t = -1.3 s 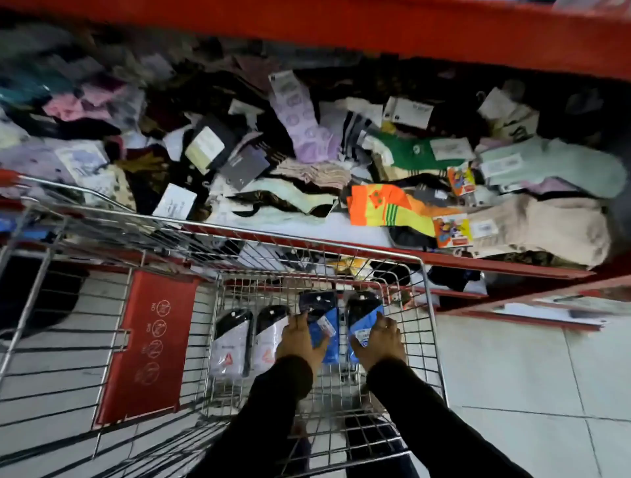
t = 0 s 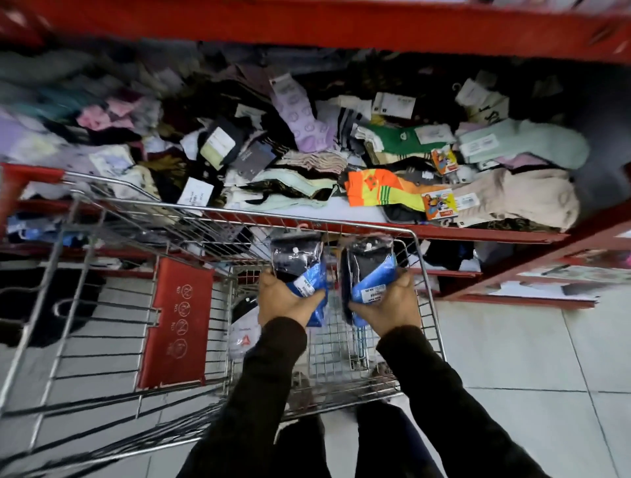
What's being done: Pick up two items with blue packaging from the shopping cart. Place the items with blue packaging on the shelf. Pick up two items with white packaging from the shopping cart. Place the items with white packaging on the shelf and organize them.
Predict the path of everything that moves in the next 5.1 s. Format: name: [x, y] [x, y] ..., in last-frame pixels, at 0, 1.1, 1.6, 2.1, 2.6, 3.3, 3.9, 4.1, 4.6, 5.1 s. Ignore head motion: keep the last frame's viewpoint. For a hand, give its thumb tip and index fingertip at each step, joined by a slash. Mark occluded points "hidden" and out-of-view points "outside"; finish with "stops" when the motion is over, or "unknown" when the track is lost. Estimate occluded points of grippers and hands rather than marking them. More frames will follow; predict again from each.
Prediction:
blue and black sock pack: [300, 277] outside outside outside stops
blue and black sock pack: [370, 279] outside outside outside stops
white and black Reebok sock pack: [244, 326] hidden hidden hidden hidden [246, 319] [249, 319] [249, 308] [239, 234] outside
white and black Reebok sock pack: [284, 318] [284, 318] [284, 318] [284, 318] [284, 318] [281, 315] [290, 313] [301, 303] [313, 228] outside
left hand: [325, 289]/[273, 277] outside outside outside [287, 214]/[276, 200] [258, 325]/[225, 317] [265, 323]/[231, 319] [269, 312]/[235, 313] [267, 249]/[222, 248] [213, 35]/outside
right hand: [347, 303]/[402, 277] outside outside outside [323, 240]/[348, 207] [269, 327]/[308, 302] [279, 327]/[314, 300] [284, 317]/[326, 295] [291, 261]/[354, 217] [278, 57]/outside

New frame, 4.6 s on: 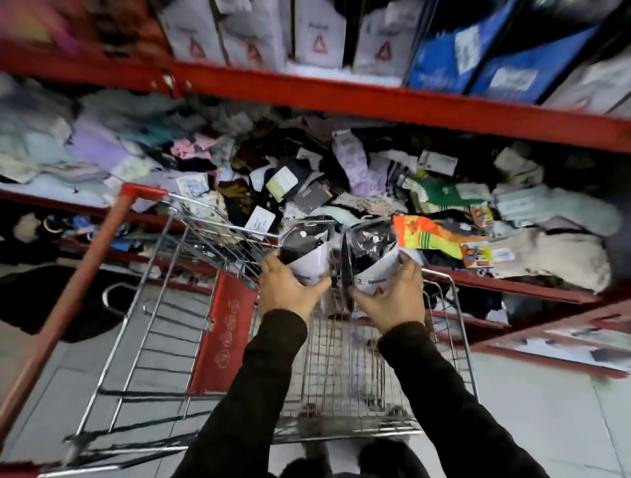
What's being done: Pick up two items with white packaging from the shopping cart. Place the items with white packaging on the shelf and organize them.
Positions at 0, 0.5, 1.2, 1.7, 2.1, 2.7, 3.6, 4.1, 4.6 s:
white and black Reebok sock pack: [306, 260] [311, 89] outside [319, 11] [324, 3] stops
white and black Reebok sock pack: [372, 263] [437, 81] outside [394, 5] stops
left hand: [331, 276]/[286, 271] [342, 121]/[268, 77] [347, 28]/outside [349, 41]/[280, 2] [338, 30]/outside [331, 52]/outside [479, 48]/outside [477, 55]/outside [486, 35]/outside
right hand: [349, 289]/[405, 257] [386, 139]/[472, 86] [358, 42]/outside [355, 53]/[431, 18] [414, 14]/outside [393, 41]/outside [508, 39]/outside [527, 50]/outside [528, 40]/outside

